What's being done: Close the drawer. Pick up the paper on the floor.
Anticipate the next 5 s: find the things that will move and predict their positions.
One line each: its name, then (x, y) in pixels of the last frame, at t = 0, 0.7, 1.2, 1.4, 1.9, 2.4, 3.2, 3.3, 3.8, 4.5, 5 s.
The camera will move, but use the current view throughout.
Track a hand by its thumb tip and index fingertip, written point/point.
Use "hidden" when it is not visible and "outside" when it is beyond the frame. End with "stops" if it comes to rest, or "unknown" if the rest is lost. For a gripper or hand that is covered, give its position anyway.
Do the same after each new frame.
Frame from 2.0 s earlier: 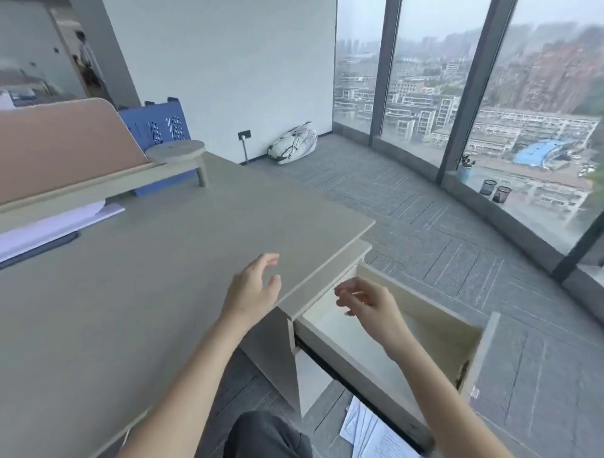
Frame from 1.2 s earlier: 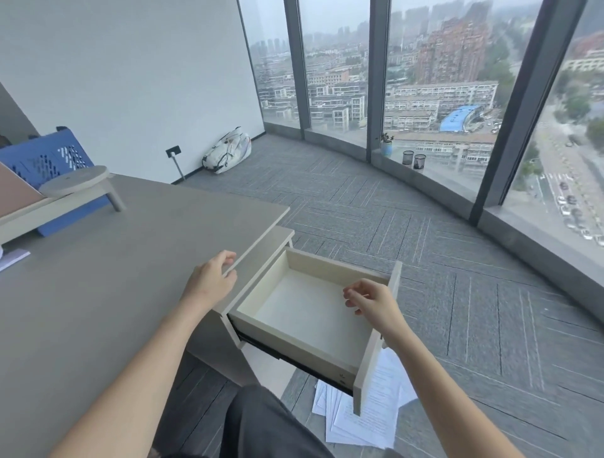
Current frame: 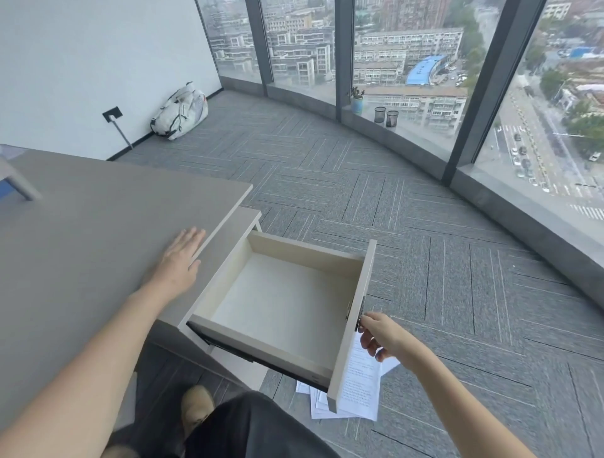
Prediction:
light wooden drawer with lock: (293, 307) (265, 299) (249, 293) (245, 293) (236, 287) (232, 282) (231, 280) (232, 281) (230, 280) (226, 276) (226, 276)
left hand: (193, 259)/(198, 229) (194, 257)/(198, 225) (195, 257)/(198, 224) (194, 256)/(198, 223) (194, 255)/(197, 222) (194, 256)/(198, 224) (192, 255)/(197, 223) (193, 256)/(198, 224) (196, 260)/(198, 227) (254, 290)/(262, 283) (318, 291)/(323, 288)
right hand: (367, 325)/(363, 335) (310, 307)/(306, 314) (279, 296)/(274, 305) (264, 295)/(261, 304) (245, 288)/(242, 295) (235, 285)/(232, 291) (236, 280)/(231, 292) (238, 279)/(236, 290) (240, 284)/(239, 281) (316, 291)/(324, 293) (397, 299)/(407, 305)

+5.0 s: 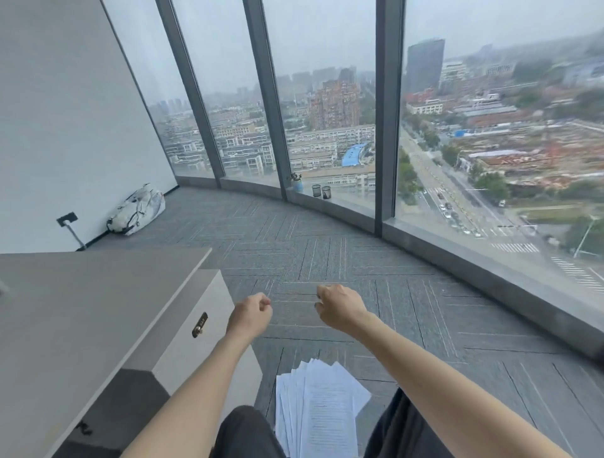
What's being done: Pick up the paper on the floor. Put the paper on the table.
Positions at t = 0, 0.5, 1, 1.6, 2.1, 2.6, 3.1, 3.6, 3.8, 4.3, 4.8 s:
stack of printed white papers: (321, 408) (321, 408) (321, 408) (321, 408) (322, 405) (315, 406) (315, 403) (312, 398) (306, 382) (288, 298) (233, 204)
left hand: (266, 307)/(271, 306) (285, 321)/(284, 320) (285, 350)/(283, 349) (285, 398)/(279, 397) (279, 406)/(281, 399) (284, 405)/(285, 393) (296, 397)/(296, 403) (294, 401)/(295, 399) (290, 378)/(292, 381) (278, 297)/(277, 296) (211, 207)/(212, 202)
right hand: (321, 300)/(327, 301) (338, 314)/(338, 313) (330, 345)/(332, 345) (337, 400)/(346, 404) (354, 414)/(360, 413) (341, 407)/(350, 398) (340, 406)/(346, 394) (331, 401)/(335, 404) (326, 385)/(327, 384) (311, 297)/(309, 294) (270, 211)/(265, 201)

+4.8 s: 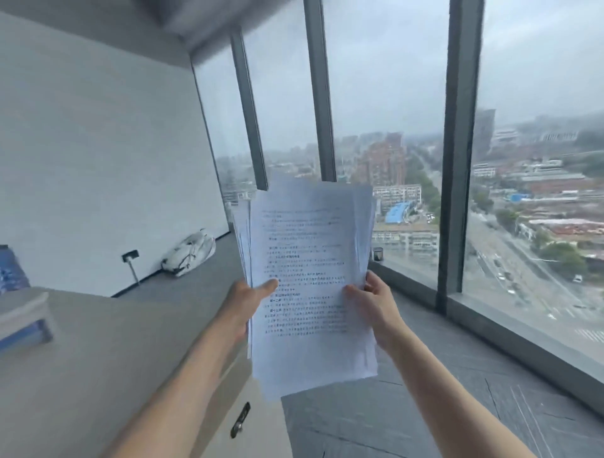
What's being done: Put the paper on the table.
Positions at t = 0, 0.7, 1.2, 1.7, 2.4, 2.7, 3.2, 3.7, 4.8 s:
stack of printed white papers: (308, 285) outside hidden outside outside outside outside outside outside
left hand: (280, 283)/(280, 277) outside unknown
right hand: (348, 295)/(343, 282) outside outside outside outside outside outside outside outside

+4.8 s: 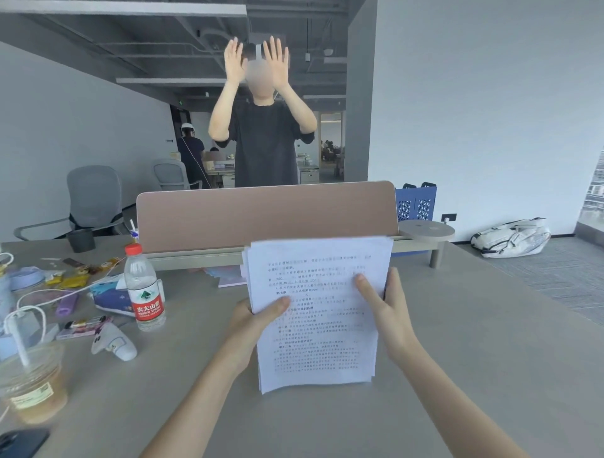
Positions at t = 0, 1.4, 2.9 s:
stack of printed white papers: (318, 314) (341, 306) (473, 302)
left hand: (291, 301)/(291, 295) (320, 315)/(324, 315) (451, 297)/(444, 298)
right hand: (356, 276)/(362, 275) (381, 314)/(396, 326) (510, 293)/(502, 291)

